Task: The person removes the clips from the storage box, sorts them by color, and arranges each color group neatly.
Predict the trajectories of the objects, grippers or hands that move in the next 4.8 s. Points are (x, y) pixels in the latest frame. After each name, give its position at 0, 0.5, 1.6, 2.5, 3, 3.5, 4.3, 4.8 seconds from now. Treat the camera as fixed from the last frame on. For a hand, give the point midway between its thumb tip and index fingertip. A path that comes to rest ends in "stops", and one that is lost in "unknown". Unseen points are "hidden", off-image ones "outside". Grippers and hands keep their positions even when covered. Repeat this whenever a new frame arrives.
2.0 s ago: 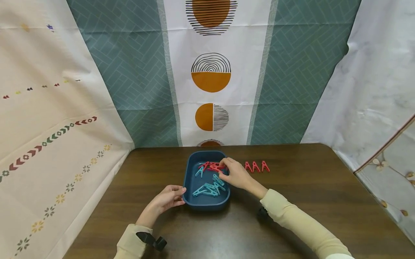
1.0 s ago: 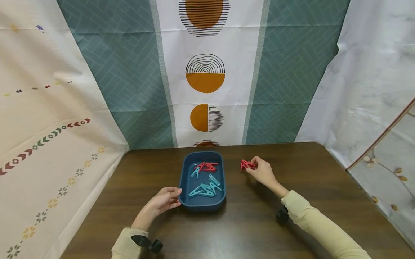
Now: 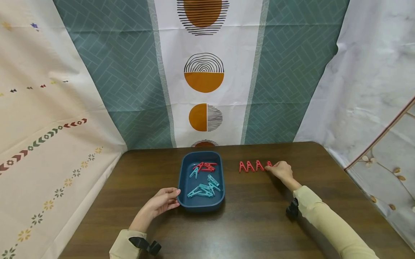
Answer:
right hand: (268, 172) (267, 169) (249, 159) (227, 161) (216, 159) (210, 164) (208, 168) (209, 170)

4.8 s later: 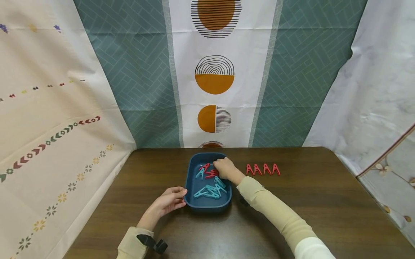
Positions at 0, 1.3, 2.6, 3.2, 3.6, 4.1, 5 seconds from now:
red clothespin: (215, 171) (217, 165) (244, 165) (259, 165) (264, 169) (268, 171) (281, 169)
right hand: (216, 172) (216, 168) (242, 167) (258, 169) (262, 171) (265, 174) (281, 172)

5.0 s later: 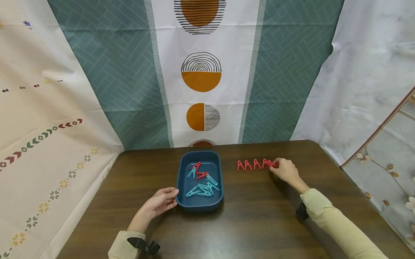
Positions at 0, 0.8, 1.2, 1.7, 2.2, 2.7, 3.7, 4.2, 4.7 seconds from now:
right hand: (270, 167) (274, 166) (273, 164) (273, 162) (260, 155) (244, 158) (221, 163) (211, 165) (202, 169)

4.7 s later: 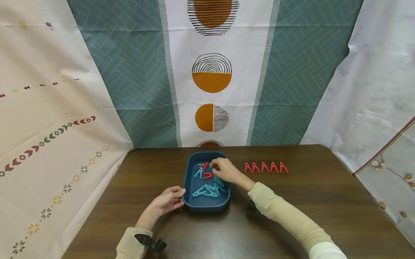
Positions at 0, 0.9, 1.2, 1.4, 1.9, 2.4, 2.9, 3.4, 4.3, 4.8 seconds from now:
red clothespin: (209, 176) (207, 176) (209, 178) (208, 178) (209, 176) (204, 175) (210, 166) (226, 167) (254, 168) (273, 179)
right hand: (209, 170) (205, 178) (206, 180) (206, 177) (208, 183) (205, 178) (209, 169) (225, 170) (256, 172) (273, 182)

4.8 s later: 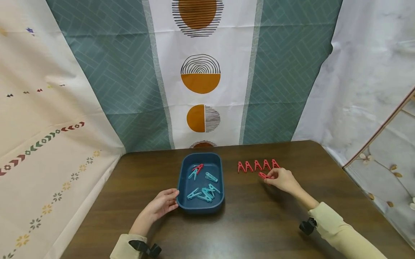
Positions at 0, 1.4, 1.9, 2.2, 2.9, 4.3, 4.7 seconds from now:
red clothespin: (265, 176) (283, 163) stops
right hand: (265, 179) (282, 168) (286, 162) (279, 158) (257, 158) (224, 158) (215, 160)

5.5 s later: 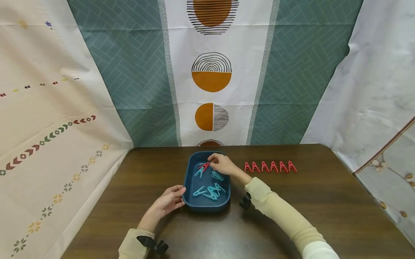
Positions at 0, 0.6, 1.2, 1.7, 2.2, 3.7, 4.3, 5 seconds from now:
red clothespin: (206, 166) (205, 166) (207, 166) (207, 163) (216, 161) (255, 172) (266, 172) (288, 167)
right hand: (207, 163) (203, 166) (203, 169) (204, 166) (214, 162) (254, 176) (265, 176) (288, 170)

